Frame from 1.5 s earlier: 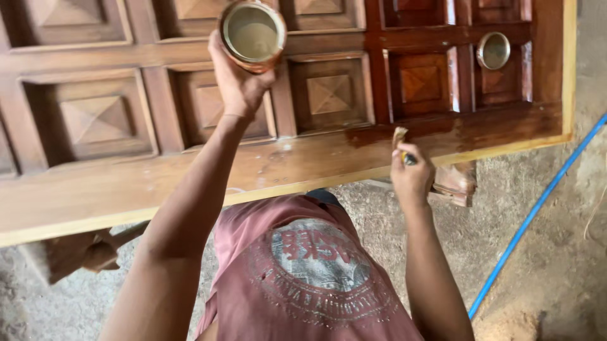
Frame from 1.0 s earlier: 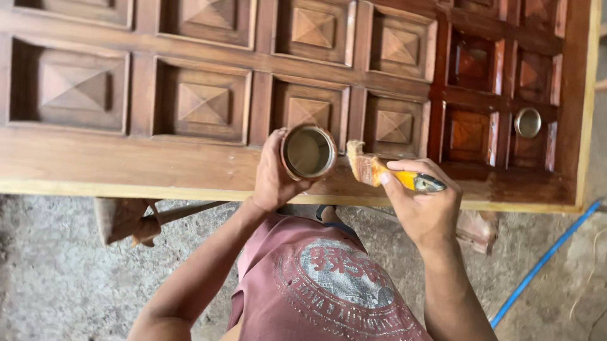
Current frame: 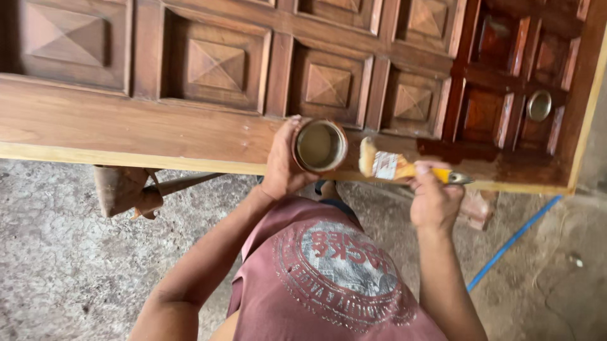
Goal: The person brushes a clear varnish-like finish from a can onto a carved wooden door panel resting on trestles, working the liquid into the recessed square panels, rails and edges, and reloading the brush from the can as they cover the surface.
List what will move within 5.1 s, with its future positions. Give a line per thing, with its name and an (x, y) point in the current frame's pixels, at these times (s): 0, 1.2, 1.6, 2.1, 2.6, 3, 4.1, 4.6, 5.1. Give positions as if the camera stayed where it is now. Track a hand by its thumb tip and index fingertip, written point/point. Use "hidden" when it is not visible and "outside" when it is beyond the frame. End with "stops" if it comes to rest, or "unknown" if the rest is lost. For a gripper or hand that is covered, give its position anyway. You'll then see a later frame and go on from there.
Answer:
open orange varnish can: (320, 147) (220, 147) (228, 143) (255, 145) (312, 168) (395, 196) (399, 187) (441, 180) (463, 186)
yellow-handled paintbrush: (408, 169) (385, 148) (328, 167) (355, 183) (378, 172) (510, 174) (523, 193) (506, 198) (541, 184)
left hand: (322, 175)/(295, 120) (251, 168)/(190, 130) (258, 167)/(204, 125) (281, 174)/(231, 131) (342, 191)/(304, 150) (415, 221)/(373, 185) (414, 214)/(382, 173) (454, 212)/(427, 164) (474, 212)/(450, 170)
right hand: (423, 169)/(421, 166) (380, 141)/(384, 142) (333, 175)/(334, 171) (359, 190)/(360, 186) (393, 178)/(395, 175) (504, 166)/(494, 172) (522, 189)/(513, 190) (506, 197)/(501, 195) (541, 180)/(531, 185)

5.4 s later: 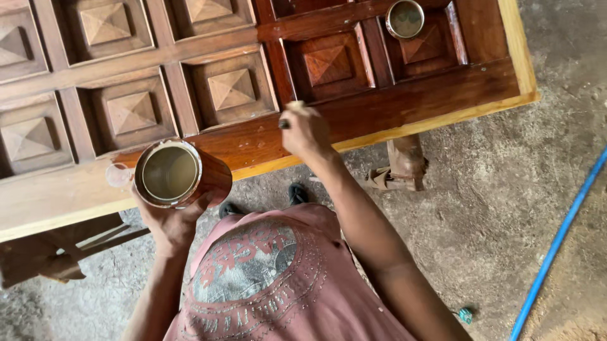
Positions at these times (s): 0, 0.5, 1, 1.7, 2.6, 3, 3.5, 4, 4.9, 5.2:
open orange varnish can: (178, 174) (191, 171) (201, 168) (184, 176) (154, 182) (113, 185) (53, 202) (7, 179) outside (37, 75)
yellow-handled paintbrush: (291, 115) (295, 142) (379, 135) (441, 126) (253, 131) (35, 206) (39, 187) (88, 163) (223, 137) (212, 96)
left hand: (215, 193)/(153, 164) (227, 191)/(167, 162) (232, 193)/(177, 157) (218, 198)/(158, 171) (185, 192)/(128, 171) (126, 209)/(37, 187) (58, 227)/outside (12, 204)/outside (11, 74)/outside (34, 94)/outside
right hand: (299, 117)/(293, 119) (300, 132)/(302, 133) (372, 130)/(371, 132) (440, 128)/(437, 121) (249, 133)/(250, 122) (36, 209)/(29, 201) (36, 187)/(41, 179) (87, 160)/(93, 155) (228, 131)/(234, 131) (213, 92)/(217, 87)

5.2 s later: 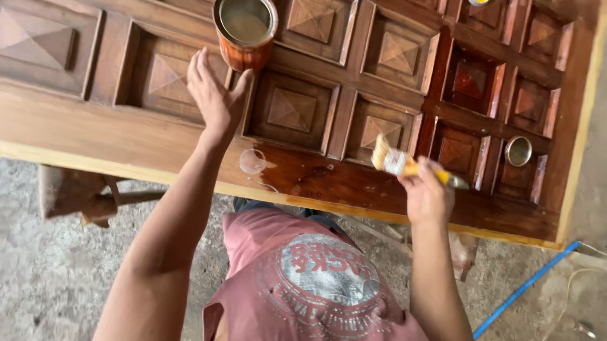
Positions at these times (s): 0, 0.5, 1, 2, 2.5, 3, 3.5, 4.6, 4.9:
yellow-handled paintbrush: (415, 168) (380, 142) (386, 102) (362, 112) (386, 147) (382, 119) (390, 154) (389, 110) (425, 106)
left hand: (250, 71)/(202, 45) (242, 81)/(214, 74) (244, 78)/(214, 76) (242, 81)/(214, 79) (241, 82)/(211, 78) (240, 84)/(213, 78) (242, 88)/(213, 78) (245, 82)/(214, 78) (244, 83)/(213, 77)
right hand: (424, 169)/(424, 164) (374, 145)/(371, 142) (383, 107)/(382, 102) (351, 124)/(357, 125) (387, 151)/(385, 148) (379, 126)/(379, 124) (395, 159)/(393, 153) (383, 116)/(383, 114) (418, 104)/(416, 104)

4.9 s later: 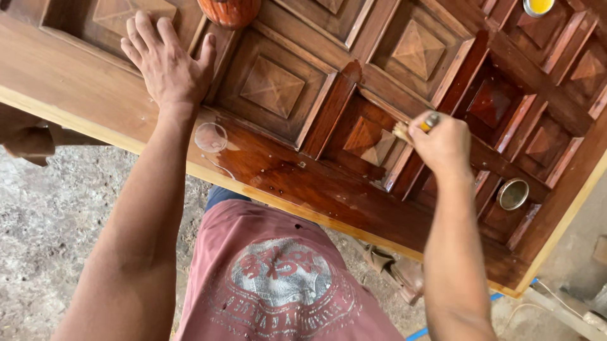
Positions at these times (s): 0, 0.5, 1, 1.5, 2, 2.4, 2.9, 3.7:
yellow-handled paintbrush: (416, 127) (367, 108) (367, 68) (367, 68) outside outside outside (307, 131)
left hand: (207, 43)/(167, 25) (205, 46)/(169, 29) (206, 47)/(169, 27) (208, 40)/(168, 26) (211, 40)/(168, 20) (212, 36)/(164, 18) (214, 36)/(166, 16) (210, 27)/(159, 4)
right hand: (410, 123)/(407, 122) (368, 116)/(373, 112) (365, 76)/(359, 81) (370, 68)/(368, 71) outside outside outside (306, 123)/(311, 117)

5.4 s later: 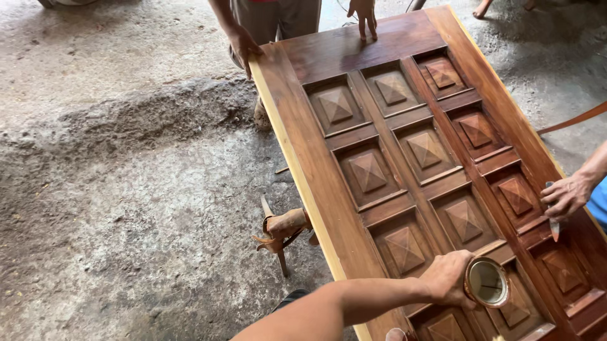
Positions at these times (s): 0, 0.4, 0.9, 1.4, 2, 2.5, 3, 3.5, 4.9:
open orange varnish can: (485, 282) (435, 306) outside (372, 315) (307, 245) (277, 238) (275, 229) (281, 229) (264, 218)
yellow-handled paintbrush: hidden outside outside outside outside (350, 246) outside outside outside
left hand: (478, 306)/(477, 257) (427, 339)/(428, 279) outside outside/(365, 285) (307, 276)/(304, 219) (282, 268)/(274, 216) (280, 259)/(269, 207) (283, 260)/(274, 208) (268, 246)/(252, 195)
right hand: (491, 313)/(499, 316) outside outside outside outside (347, 235)/(351, 239) outside outside outside

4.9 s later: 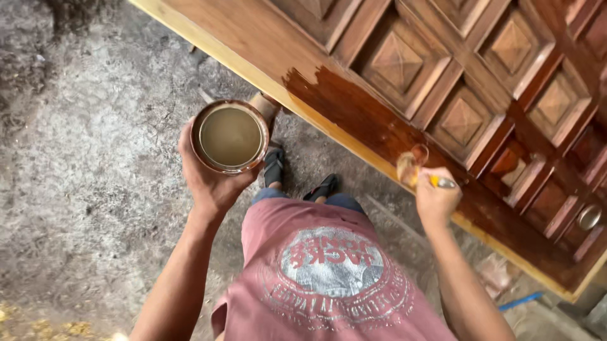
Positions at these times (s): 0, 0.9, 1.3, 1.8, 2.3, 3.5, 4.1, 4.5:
open orange varnish can: (230, 136) (219, 136) (230, 143) (230, 152) (244, 143) (319, 144) (450, 195) (465, 208)
yellow-handled paintbrush: (425, 176) (328, 59) (443, 147) (324, 77) (376, 106) (529, 209) (550, 181) (559, 201)
left hand: (261, 163)/(193, 122) (251, 155)/(182, 120) (257, 166)/(188, 128) (259, 172)/(191, 136) (269, 167)/(215, 122) (334, 174)/(313, 124) (463, 215)/(438, 181) (476, 227)/(452, 197)
right hand: (413, 166)/(414, 170) (318, 56)/(323, 63) (437, 137)/(437, 140) (319, 77)/(318, 78) (369, 113)/(373, 107) (528, 209)/(533, 206) (548, 180)/(552, 177) (543, 202)/(547, 198)

